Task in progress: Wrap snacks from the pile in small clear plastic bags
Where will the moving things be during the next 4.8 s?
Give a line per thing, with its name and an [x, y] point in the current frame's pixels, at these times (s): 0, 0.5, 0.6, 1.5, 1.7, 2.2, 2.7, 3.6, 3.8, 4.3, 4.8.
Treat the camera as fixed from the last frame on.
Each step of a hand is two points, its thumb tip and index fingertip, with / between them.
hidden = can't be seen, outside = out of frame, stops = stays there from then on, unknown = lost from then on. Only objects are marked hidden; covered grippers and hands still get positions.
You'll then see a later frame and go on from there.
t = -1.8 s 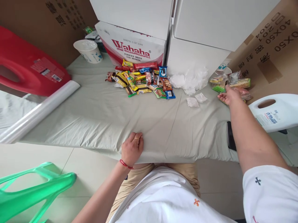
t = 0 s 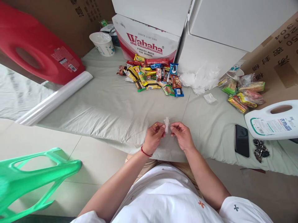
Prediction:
clear plastic wrap sheet: [167, 125] [164, 124] [164, 125] [168, 125] [168, 127] [169, 128] [169, 127] [168, 126] [170, 129] [173, 134] [176, 135]
heap of crumpled clear plastic: [200, 77] [200, 77] [200, 77] [201, 75] [196, 75] [190, 75] [196, 76] stops
left hand: [167, 125]/[165, 129] [169, 131]/[167, 129] [165, 130]/[165, 130] [165, 132]/[167, 132] [165, 132]/[167, 133] [168, 133]/[168, 129] [167, 133]/[168, 133] [170, 130]/[168, 133] [171, 132]/[169, 136] [159, 126]/[157, 133] [170, 137]/[169, 138]
right hand: [170, 127]/[171, 127] [169, 128]/[166, 129] [169, 128]/[166, 130] [189, 70]/[194, 64] [201, 72]/[207, 67] [200, 72]/[199, 72] unknown

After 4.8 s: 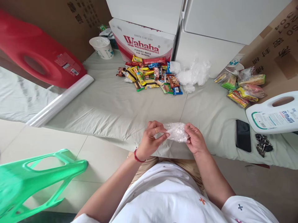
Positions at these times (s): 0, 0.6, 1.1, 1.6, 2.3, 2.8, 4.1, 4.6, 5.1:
left hand: [168, 133]/[167, 134] [158, 123]/[155, 128] [172, 128]/[168, 134] [153, 123]/[151, 127] [164, 127]/[163, 132] [146, 117]/[144, 122] [179, 127]/[172, 117] [175, 122]/[175, 127] [175, 124]/[173, 131]
right hand: [185, 126]/[187, 132] [185, 130]/[187, 135] [177, 137]/[175, 138] [184, 127]/[186, 130] [181, 129]/[180, 127] [192, 123]/[191, 123] [178, 134]/[175, 137] [176, 137]/[170, 135] [179, 132]/[176, 131]

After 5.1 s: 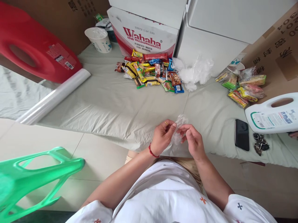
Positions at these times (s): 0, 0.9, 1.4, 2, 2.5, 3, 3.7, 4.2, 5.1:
clear plastic wrap sheet: [179, 130] [173, 135] [176, 129] [173, 128] [165, 131] [168, 133] [160, 130] [157, 129] [160, 122]
left hand: [178, 124]/[176, 130] [160, 116]/[167, 125] [157, 114]/[156, 119] [150, 116]/[148, 120] [134, 126]/[136, 129] [154, 143]/[160, 138] [132, 109]/[130, 114] [131, 110]/[134, 109] [134, 107]/[134, 101]
right hand: [182, 132]/[178, 130] [185, 129]/[183, 134] [198, 125]/[197, 129] [181, 124]/[186, 102] [178, 103]/[182, 105] [169, 109]/[171, 111] [175, 107]/[175, 109] [169, 106]/[167, 104] [133, 156]/[127, 145]

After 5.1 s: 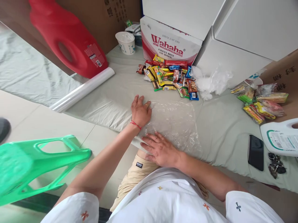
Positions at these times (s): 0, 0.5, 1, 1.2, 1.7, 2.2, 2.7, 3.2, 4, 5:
bunch of yellow-orange snack bars: hidden hidden hidden hidden [161, 73] [160, 71] [162, 73] [164, 87] [168, 118] [166, 124]
left hand: [149, 108]/[149, 103] [156, 110]/[157, 109] [159, 114]/[157, 104] [159, 114]/[157, 104] [158, 114]/[157, 105] [158, 114]/[157, 105] [158, 114]/[157, 105] [158, 114]/[157, 105] [155, 113]/[156, 105] [155, 113]/[156, 105]
right hand: [145, 156]/[141, 144] [143, 162]/[140, 152] [170, 109]/[166, 107] [171, 91]/[165, 81] [159, 80]/[165, 81] [168, 75]/[166, 69] [166, 78]/[165, 68] unknown

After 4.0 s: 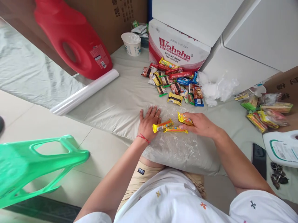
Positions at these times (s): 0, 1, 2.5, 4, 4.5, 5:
bunch of yellow-orange snack bars: [174, 125] [171, 130] [166, 129] stops
left hand: [160, 118]/[161, 110] [160, 119]/[162, 110] [156, 115]/[158, 108] [156, 118]/[161, 115] [151, 120]/[157, 110] [152, 122]/[145, 104]
right hand: [178, 127]/[178, 121] [181, 136]/[177, 127] [172, 136]/[167, 126] [177, 121]/[175, 113] [165, 112]/[163, 103] [168, 125]/[165, 126]

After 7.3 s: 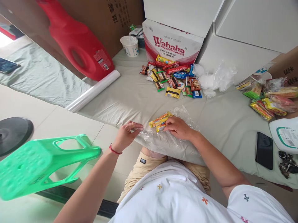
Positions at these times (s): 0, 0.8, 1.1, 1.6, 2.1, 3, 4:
clear plastic wrap sheet: [165, 130] [165, 129] [165, 129] [174, 125] [175, 126] [155, 126] [161, 123]
bunch of yellow-orange snack bars: [161, 121] [160, 121] [160, 121] [165, 118] [167, 120] [158, 123] [163, 123]
left hand: [141, 129]/[142, 127] [144, 133]/[138, 129] [133, 135]/[127, 137] [162, 129]/[170, 129] [161, 129]/[168, 126] [151, 136]/[149, 127] [147, 123]/[147, 125]
right hand: [168, 128]/[164, 132] [167, 128]/[164, 131] [167, 128]/[163, 132] [168, 131]/[163, 133] [183, 138]/[178, 135] [163, 113]/[161, 115] [168, 113]/[167, 112]

